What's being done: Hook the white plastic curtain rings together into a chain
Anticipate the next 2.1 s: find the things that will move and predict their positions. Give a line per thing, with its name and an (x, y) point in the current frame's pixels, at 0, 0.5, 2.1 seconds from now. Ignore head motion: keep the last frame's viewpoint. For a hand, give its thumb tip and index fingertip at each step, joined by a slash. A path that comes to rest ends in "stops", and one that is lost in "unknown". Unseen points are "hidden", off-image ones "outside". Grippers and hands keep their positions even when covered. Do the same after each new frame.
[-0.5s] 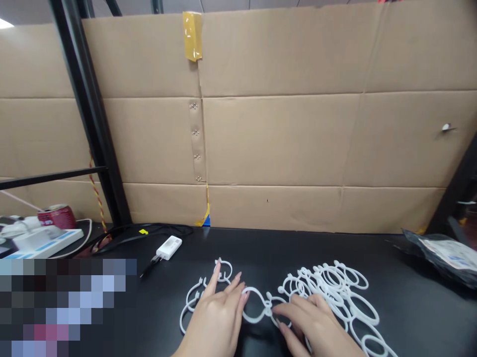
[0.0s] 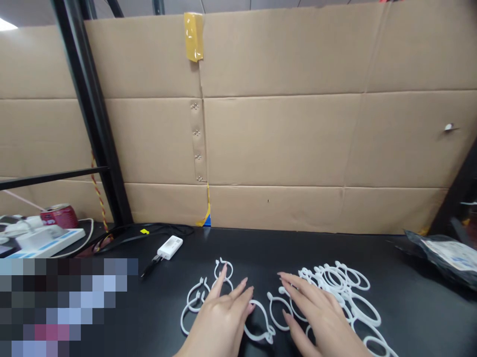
white plastic curtain ring: (256, 321) (253, 329) (282, 338)
left hand: (246, 303)/(258, 292) (247, 305)/(263, 288) (255, 311)/(263, 270)
right hand: (298, 310)/(281, 287) (295, 314)/(278, 284) (290, 318)/(283, 326)

